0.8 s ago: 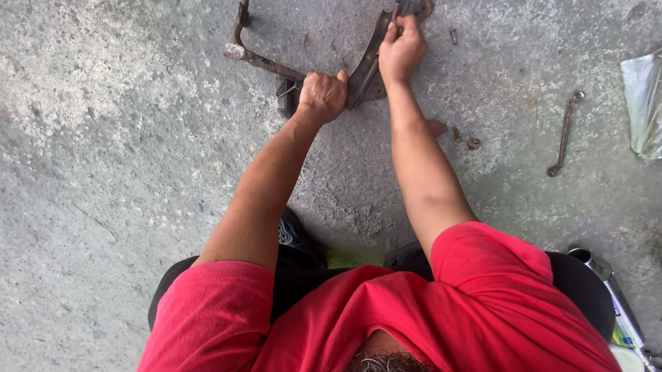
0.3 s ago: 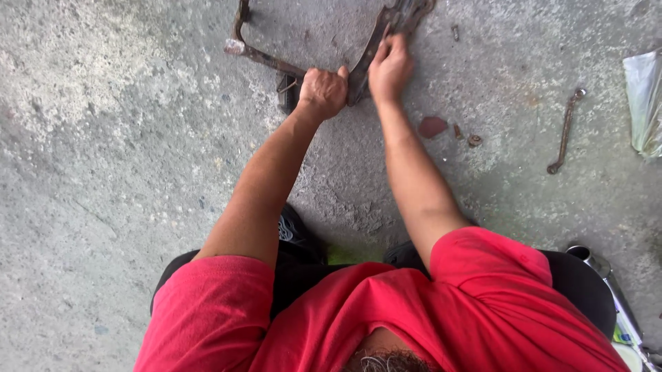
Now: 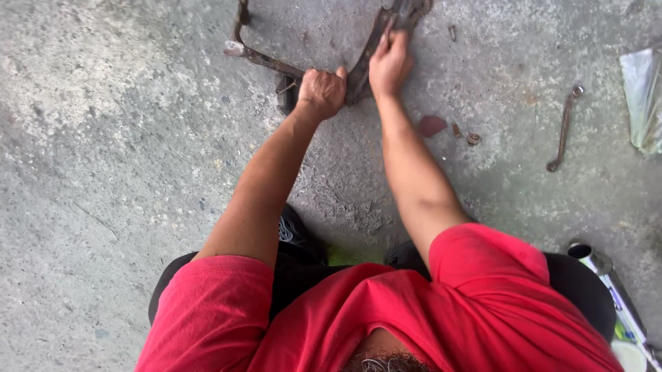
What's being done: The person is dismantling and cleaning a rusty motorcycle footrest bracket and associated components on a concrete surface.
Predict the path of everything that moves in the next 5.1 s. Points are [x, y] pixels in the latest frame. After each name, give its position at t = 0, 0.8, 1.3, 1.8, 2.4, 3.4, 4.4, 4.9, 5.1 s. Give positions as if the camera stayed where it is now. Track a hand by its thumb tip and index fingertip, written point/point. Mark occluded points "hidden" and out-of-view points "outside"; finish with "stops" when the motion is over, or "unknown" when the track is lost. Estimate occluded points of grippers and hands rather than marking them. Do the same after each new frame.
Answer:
small folded piece of sandpaper: [389, 27] [366, 75] [397, 48] [389, 43] [382, 69] [381, 75] [397, 21] [392, 6] [390, 0]
left hand: [338, 87]/[338, 77] [344, 94]/[337, 82] [343, 102]/[334, 76] [337, 87]/[335, 79] [340, 92]/[335, 79] [340, 101]/[332, 82] [351, 119]/[330, 86] stops
right hand: [383, 33]/[386, 35] [364, 81]/[367, 82] [397, 49]/[397, 52] [388, 50]/[389, 52] [379, 73]/[382, 75] [377, 81]/[380, 83] [397, 25]/[398, 30] outside/[402, 8] [394, 2]/[397, 2]

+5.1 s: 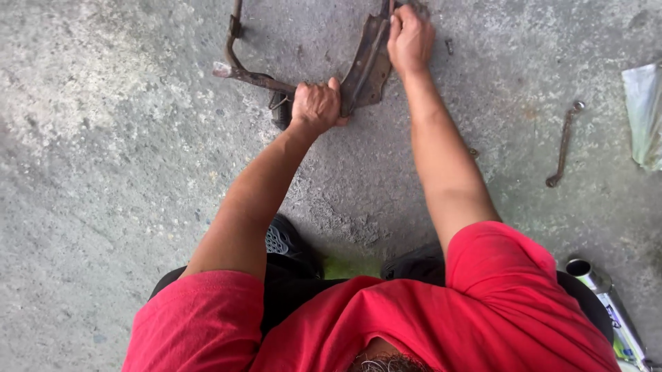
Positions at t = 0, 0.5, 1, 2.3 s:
small folded piece of sandpaper: [392, 7] hidden hidden outside
right hand: [396, 10]/[399, 9] outside outside [416, 9]/[417, 11]

